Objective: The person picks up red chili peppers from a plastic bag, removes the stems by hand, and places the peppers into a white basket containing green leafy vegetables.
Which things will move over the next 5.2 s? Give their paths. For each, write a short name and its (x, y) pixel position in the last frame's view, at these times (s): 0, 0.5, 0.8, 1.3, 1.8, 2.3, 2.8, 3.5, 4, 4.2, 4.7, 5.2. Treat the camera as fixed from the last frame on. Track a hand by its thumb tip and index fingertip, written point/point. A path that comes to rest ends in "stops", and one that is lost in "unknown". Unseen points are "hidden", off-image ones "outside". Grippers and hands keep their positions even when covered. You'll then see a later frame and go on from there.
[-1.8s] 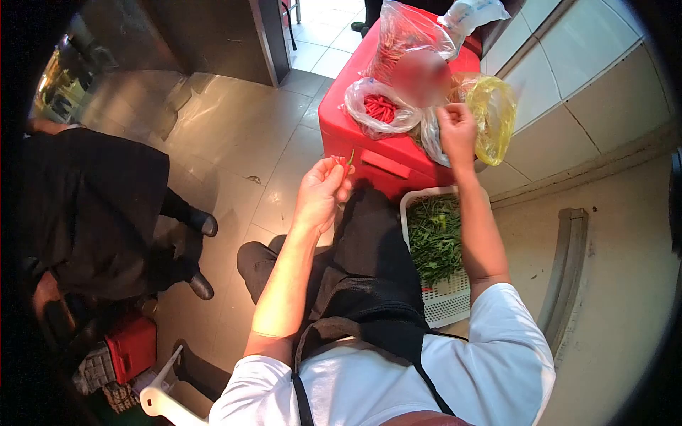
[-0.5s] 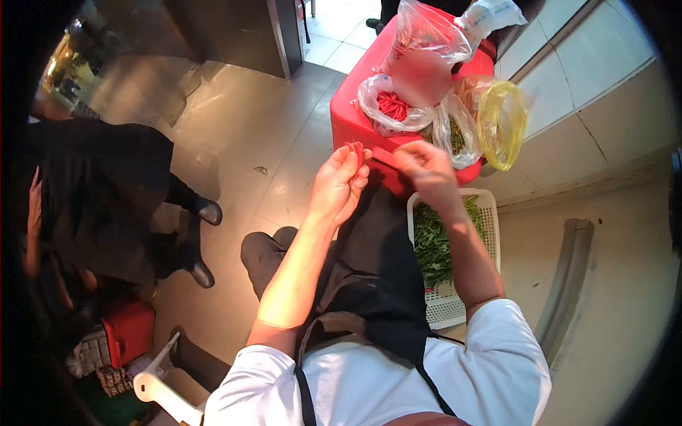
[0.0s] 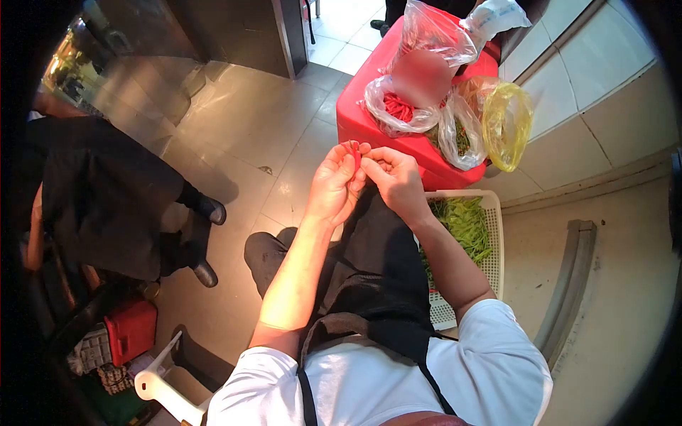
small bunch of red chili peppers: (355, 154) (357, 158) (365, 162) (372, 159) (379, 156) (373, 164) (297, 184) (276, 165) (257, 177) (257, 177) (268, 166) (332, 156)
left hand: (348, 153)/(356, 145) (351, 152)/(357, 148) (361, 156)/(364, 152) (367, 156)/(369, 152) (382, 157)/(384, 154) (370, 157)/(378, 158) (296, 180)/(303, 179) (277, 165)/(281, 165) (259, 175)/(262, 177) (259, 176)/(261, 177) (266, 165)/(270, 164) (335, 160)/(335, 162)
right hand: (365, 164)/(361, 164) (362, 166)/(360, 163) (377, 157)/(376, 156) (393, 149)/(394, 148) (406, 161)/(407, 142) (400, 166)/(398, 158) (413, 91)/(416, 84) (346, 172)/(345, 175) (364, 194)/(365, 198) (356, 195)/(359, 199) (297, 141)/(301, 141) (371, 135)/(368, 122)

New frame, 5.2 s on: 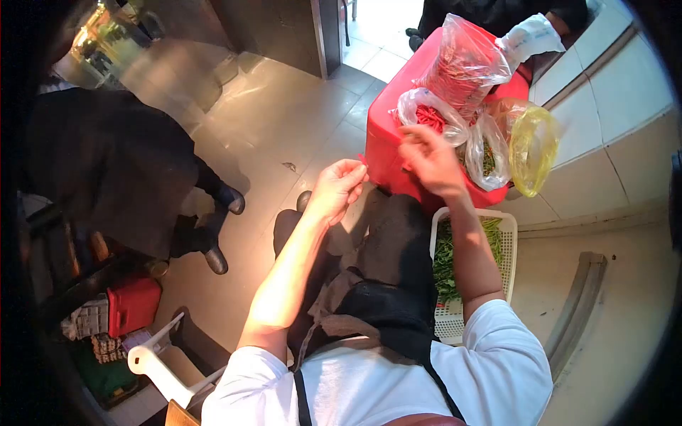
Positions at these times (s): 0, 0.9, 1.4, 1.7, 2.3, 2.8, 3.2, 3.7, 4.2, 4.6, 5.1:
small bunch of red chili peppers: (361, 163) (341, 185) (342, 191) (360, 188) (387, 182) (382, 180) (381, 181) (422, 179) (376, 178) (366, 178) hidden
left hand: (364, 168)/(364, 170) (331, 178)/(341, 167) (340, 189)/(345, 185) (359, 185)/(362, 184) (384, 172)/(390, 174) (379, 174)/(383, 175) (378, 177)/(381, 178) (421, 175)/(421, 177) (363, 153)/(387, 154) (353, 160)/(373, 151) (363, 167)/(380, 157)
right hand: (403, 147)/(401, 134) (345, 195)/(347, 190) (344, 187)/(346, 187) (374, 172)/(370, 180) (434, 167)/(435, 160) (392, 173)/(390, 175) (418, 162)/(412, 172) (425, 180)/(424, 166) (443, 115)/(443, 106) (374, 189)/(376, 173) (486, 156)/(489, 154)

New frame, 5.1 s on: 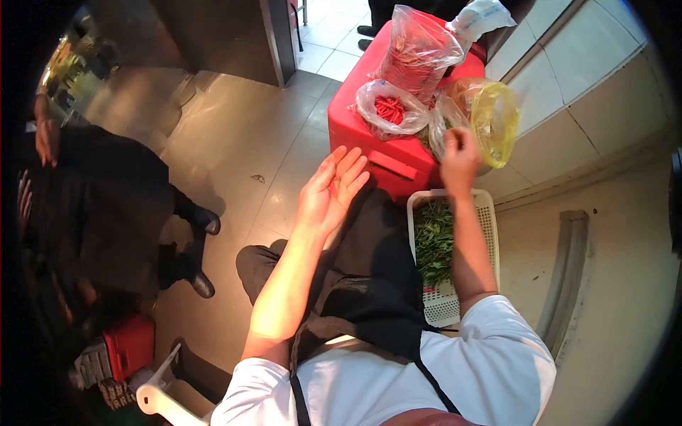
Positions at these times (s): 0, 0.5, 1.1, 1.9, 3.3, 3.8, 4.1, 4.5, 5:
left hand: (329, 162)/(344, 150) (337, 156)/(348, 143) (348, 169)/(350, 169) (330, 153)/(341, 153) (401, 108)/(396, 101) (424, 114)/(424, 102) (443, 133)/(439, 117) (419, 158)/(415, 145) (359, 194)/(354, 184)
right hand: (449, 133)/(451, 131) (357, 172)/(361, 166) (356, 167)/(358, 167) (357, 191)/(359, 182) (462, 132)/(463, 129) (488, 118)/(489, 116) (446, 101)/(443, 97) (476, 108)/(483, 98) (456, 104)/(452, 84)

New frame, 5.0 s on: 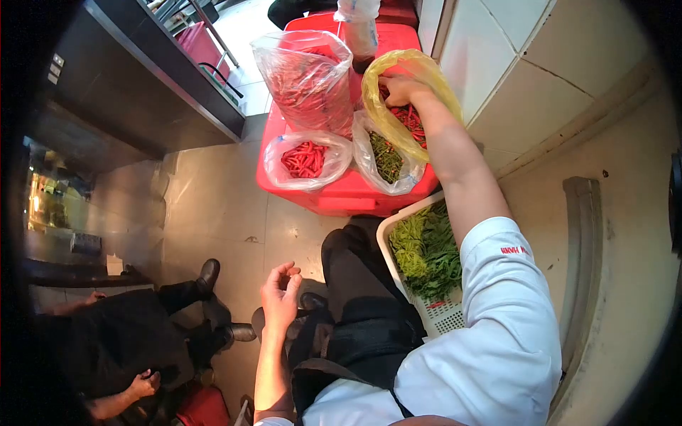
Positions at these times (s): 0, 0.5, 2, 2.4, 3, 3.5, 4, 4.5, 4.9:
large handful of red chili peppers: hidden hidden (432, 87) (429, 84) (394, 147) (302, 219) (253, 270) (245, 289) (247, 283)
left hand: (299, 276)/(293, 265) (324, 288)/(319, 276) (325, 311)/(319, 296) (342, 259)/(335, 238) (366, 143)/(364, 126) (258, 218)/(268, 216) (232, 279)/(245, 260) (236, 296)/(245, 276) (245, 290)/(255, 271)
right hand: (386, 104)/(374, 81) (390, 105)/(389, 88) (420, 81)/(420, 80) (420, 81)/(419, 73) (375, 160)/(367, 150) (276, 203)/(265, 184) (238, 275)/(235, 260) (241, 277)/(231, 266) (246, 273)/(235, 256)

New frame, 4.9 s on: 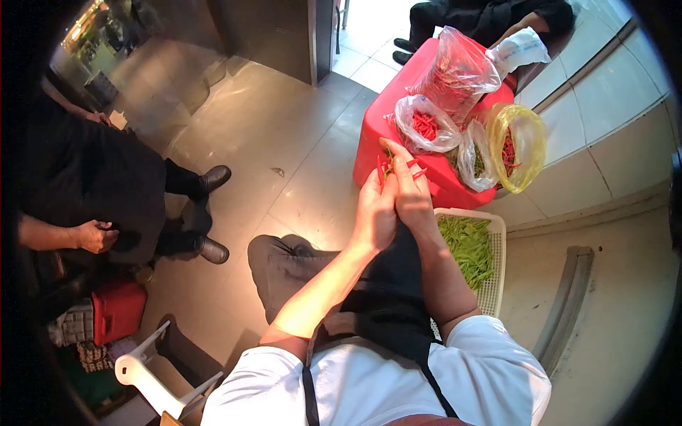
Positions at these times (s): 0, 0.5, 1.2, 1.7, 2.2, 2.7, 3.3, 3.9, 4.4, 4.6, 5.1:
large handful of red chili peppers: (388, 168) (389, 166) (387, 170) (385, 171) (384, 171) (374, 179) (388, 189) (380, 180) (387, 189) (388, 189) (374, 168)
left hand: (391, 170)/(404, 162) (390, 165)/(400, 157) (379, 156)/(396, 157) (370, 155)/(393, 163) (374, 154)/(394, 161) (370, 164)/(383, 169) (388, 171)/(396, 173) (369, 161)/(384, 169) (379, 171)/(392, 179) (380, 168)/(393, 176) (374, 155)/(381, 161)
right hand: (401, 157)/(387, 142) (408, 147)/(390, 146) (401, 147)/(384, 143) (410, 143)/(388, 140) (391, 168)/(398, 143) (384, 178)/(385, 166) (401, 159)/(401, 165) (424, 183)/(421, 187) (405, 183)/(403, 187) (410, 178)/(411, 182) (403, 184)/(401, 185)

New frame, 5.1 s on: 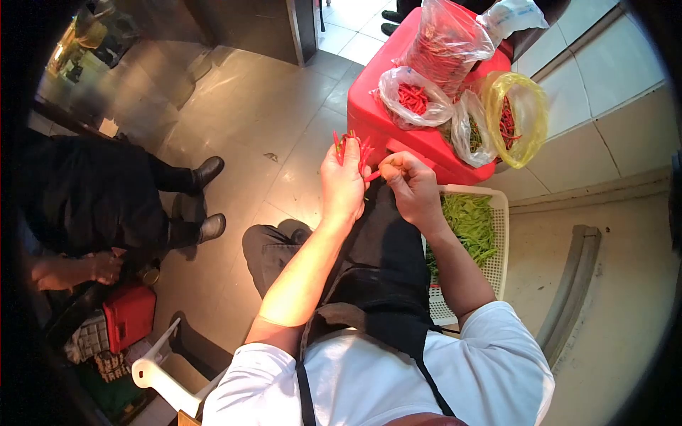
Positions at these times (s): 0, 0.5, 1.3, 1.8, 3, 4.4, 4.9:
large handful of red chili peppers: (353, 152) (344, 146) (370, 145) (369, 146) (366, 151) (357, 158) (353, 155)
left hand: (351, 138)/(361, 143) (344, 129)/(350, 134) (364, 130)/(374, 137) (358, 130)/(371, 132) (359, 147)/(374, 150) (357, 149)/(364, 155) (363, 151)/(360, 147)
right hand: (386, 168)/(385, 168) (379, 171)/(382, 169) (453, 137)/(456, 125) (440, 99)/(443, 97) (381, 170)/(379, 163) (385, 153)/(383, 150) (383, 157)/(379, 158)

